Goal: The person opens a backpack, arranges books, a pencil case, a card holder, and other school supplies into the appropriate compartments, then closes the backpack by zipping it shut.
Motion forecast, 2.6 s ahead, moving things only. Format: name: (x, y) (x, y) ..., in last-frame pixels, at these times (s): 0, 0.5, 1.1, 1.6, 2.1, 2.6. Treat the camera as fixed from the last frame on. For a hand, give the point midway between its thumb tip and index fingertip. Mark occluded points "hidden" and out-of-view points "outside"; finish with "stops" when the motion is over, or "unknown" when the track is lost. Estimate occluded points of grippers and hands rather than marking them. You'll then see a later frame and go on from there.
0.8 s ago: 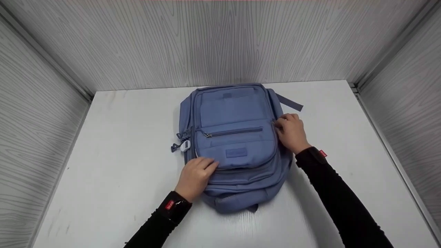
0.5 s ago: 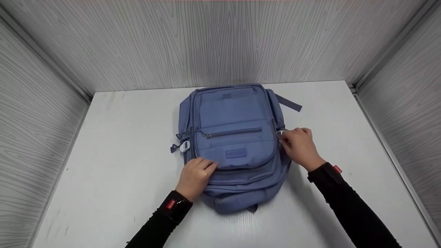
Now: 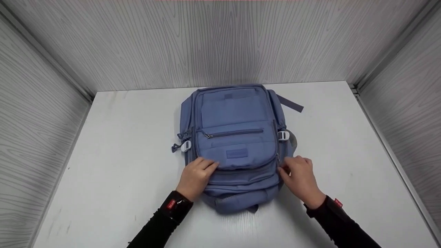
left hand: (213, 161) (214, 161) (231, 171) (235, 182) (199, 173) (181, 147)
right hand: (278, 166) (245, 180) (252, 167) stops

